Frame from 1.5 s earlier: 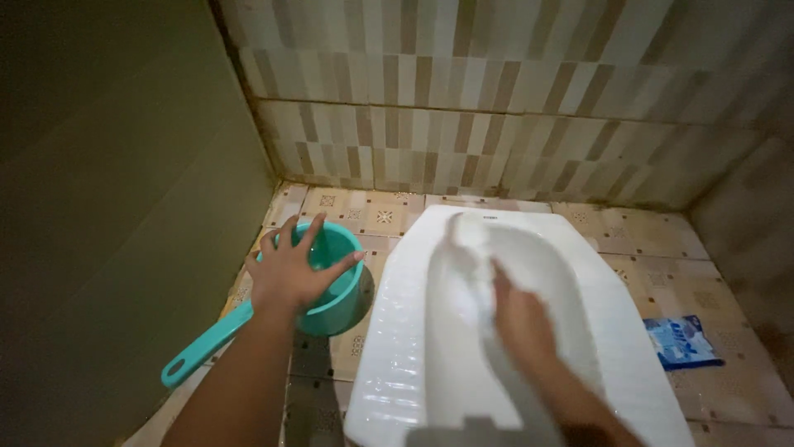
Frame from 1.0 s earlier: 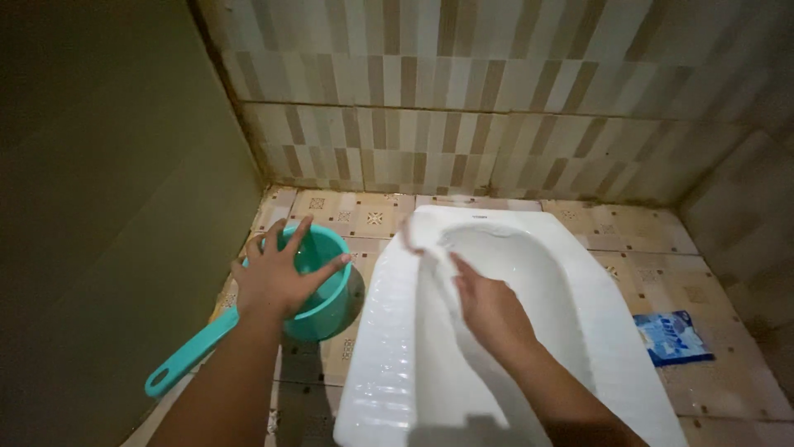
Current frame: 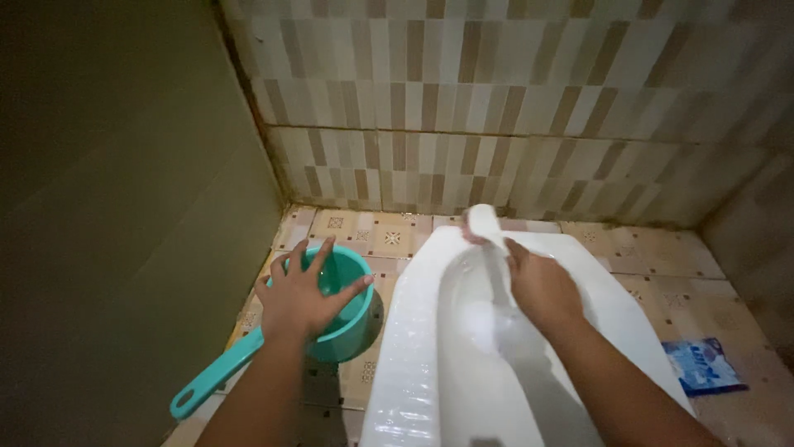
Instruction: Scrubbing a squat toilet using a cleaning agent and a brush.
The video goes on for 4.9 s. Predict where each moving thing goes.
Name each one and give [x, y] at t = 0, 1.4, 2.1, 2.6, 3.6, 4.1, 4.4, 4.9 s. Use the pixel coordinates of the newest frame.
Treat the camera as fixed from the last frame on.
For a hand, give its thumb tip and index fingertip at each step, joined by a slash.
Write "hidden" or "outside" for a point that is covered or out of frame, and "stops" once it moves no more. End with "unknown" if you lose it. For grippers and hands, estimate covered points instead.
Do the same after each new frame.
white toilet brush with pink bristles: [498, 241] [489, 244] [511, 233] [462, 258] [494, 248] [461, 263] [539, 254] [545, 254]
left hand: [370, 282]/[328, 239] [371, 282]/[330, 240] [369, 279]/[329, 236] [367, 278]/[328, 234] [363, 275]/[328, 234] [357, 270]/[328, 231] [358, 272]/[327, 234] [363, 274]/[331, 234]
right hand: [508, 257]/[504, 242] [501, 259]/[497, 251] [522, 247]/[522, 240] [478, 287]/[475, 268] [507, 268]/[508, 276] [478, 296]/[474, 272] [558, 278]/[555, 260] [569, 278]/[569, 259]

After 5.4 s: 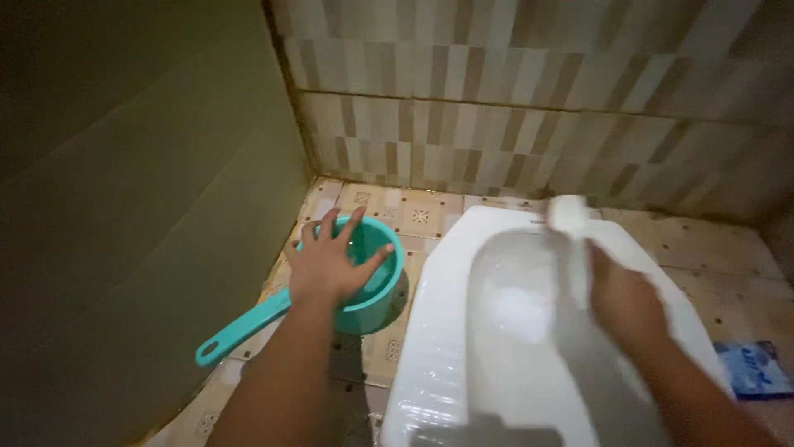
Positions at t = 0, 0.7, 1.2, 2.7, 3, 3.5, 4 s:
white toilet brush with pink bristles: [579, 238] [628, 245] [647, 252] [584, 253] [574, 272] [530, 302] [516, 298]
right hand: [597, 263]/[592, 244] [643, 264]/[641, 254] [664, 275]/[661, 260] [591, 287]/[591, 268] [579, 297]/[580, 278] [544, 320]/[540, 310] [518, 330]/[514, 310]

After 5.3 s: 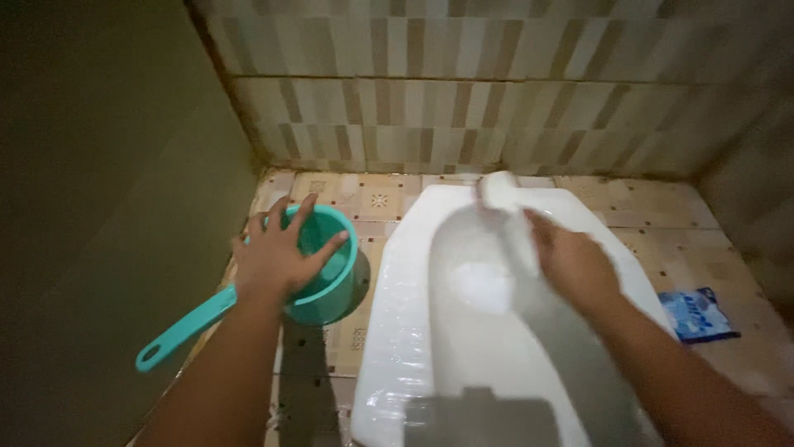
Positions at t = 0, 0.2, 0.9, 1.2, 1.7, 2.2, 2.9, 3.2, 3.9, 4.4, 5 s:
white toilet brush with pink bristles: [516, 211] [557, 210] [466, 220] [511, 246] [497, 353] [534, 394] [507, 419] [503, 435] [588, 415] [513, 403] [564, 367]
teal plastic water dipper: [308, 268] [308, 268] [308, 268] [306, 270] [305, 334] [283, 418] outside stops
left hand: [344, 239]/[310, 195] [339, 240]/[307, 197] [341, 241]/[308, 196] [351, 256]/[307, 199] [357, 308]/[296, 247] [354, 372]/[288, 300] [354, 410]/[279, 335] [354, 417]/[279, 341] [350, 413]/[285, 337] [349, 412]/[287, 334] [345, 376]/[279, 313]
right hand: [528, 235]/[521, 215] [570, 231]/[567, 211] [481, 245]/[475, 225] [525, 262]/[519, 259] [512, 378]/[503, 358] [559, 427]/[542, 386] outside/[526, 413] outside/[522, 426] outside/[589, 417] [543, 437]/[529, 399] [579, 393]/[570, 372]

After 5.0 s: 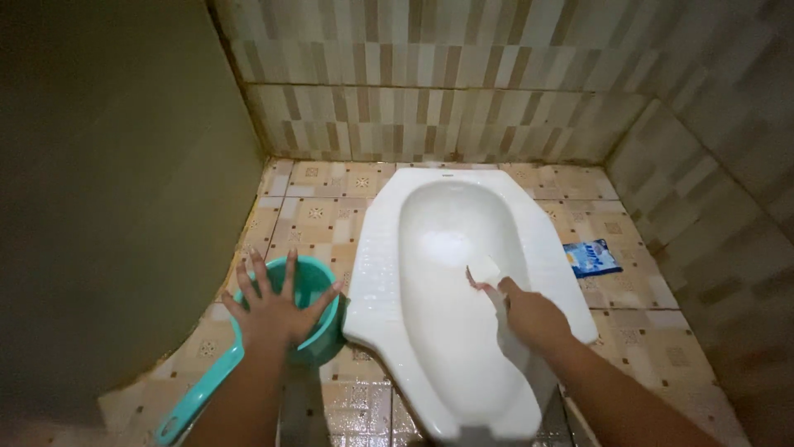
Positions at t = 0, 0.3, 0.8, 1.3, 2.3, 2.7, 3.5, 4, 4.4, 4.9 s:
white toilet brush with pink bristles: [499, 287] [481, 281] [501, 280] [464, 290] [473, 281] [477, 282] [453, 287] [490, 269] [492, 272] [461, 294]
left hand: [339, 289]/[289, 250] [338, 288]/[290, 246] [336, 284]/[288, 243] [332, 279]/[286, 241] [327, 274]/[282, 239] stops
right hand: [508, 302]/[503, 291] [491, 296]/[485, 285] [511, 300]/[504, 283] [481, 313]/[471, 291] [486, 306]/[483, 289] [489, 304]/[480, 281] [470, 302]/[459, 286] [509, 297]/[495, 265] [507, 295]/[500, 271] [486, 309]/[467, 293]

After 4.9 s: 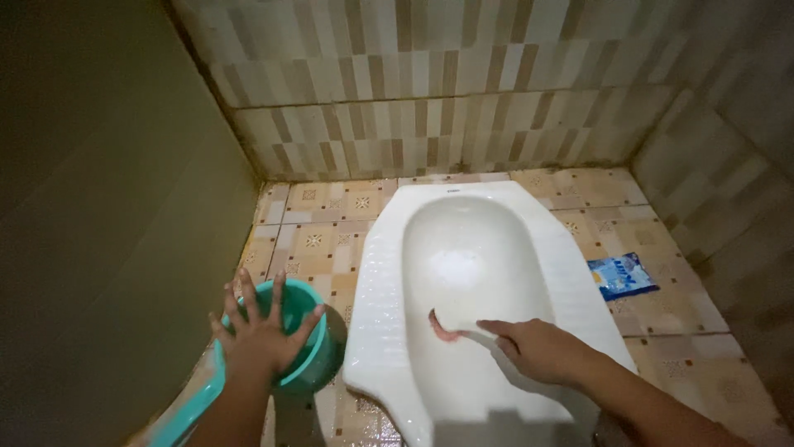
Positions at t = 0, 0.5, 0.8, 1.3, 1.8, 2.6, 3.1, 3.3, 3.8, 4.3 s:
white toilet brush with pink bristles: [473, 327] [513, 295] [520, 294] [496, 328] [518, 292] [498, 300] [526, 257] [508, 291] [502, 287] [531, 249]
right hand: [500, 343]/[479, 325] [534, 322]/[517, 294] [544, 321]/[524, 295] [530, 333]/[510, 327] [540, 311]/[526, 294] [513, 307]/[509, 302] [561, 299]/[536, 262] [532, 298]/[519, 288] [518, 296]/[510, 287] [560, 281]/[542, 250]

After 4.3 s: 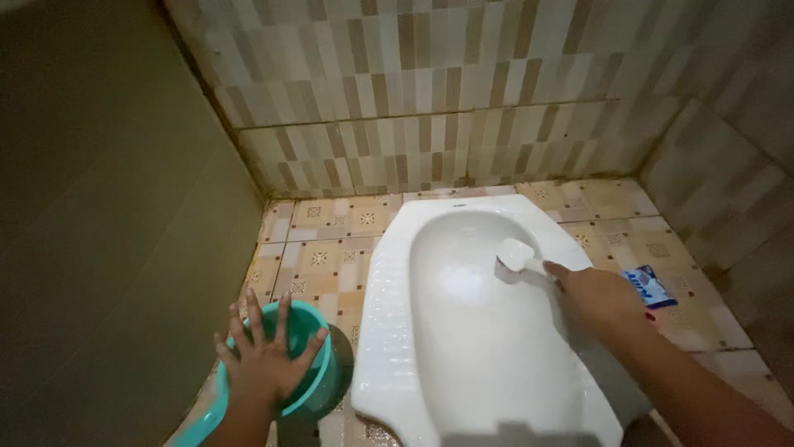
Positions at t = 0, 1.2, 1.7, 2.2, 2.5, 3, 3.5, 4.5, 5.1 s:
white toilet brush with pink bristles: [537, 266] [474, 319] [518, 304] [483, 335] [486, 323] [511, 308] [499, 319] [538, 368] [491, 393]
left hand: [324, 336]/[283, 296] [322, 331]/[283, 291] [321, 333]/[281, 294] [320, 334]/[282, 292] [320, 336]/[281, 294] [319, 337]/[283, 292] [320, 334]/[285, 291] [362, 420]/[299, 356] [362, 416]/[299, 358]
right hand: [568, 298]/[548, 266] [497, 336]/[479, 319] [535, 320]/[522, 298] [509, 349]/[496, 335] [506, 340]/[496, 325] [526, 323]/[518, 307] [514, 333]/[504, 316] [555, 408]/[550, 365] [516, 428]/[501, 394]

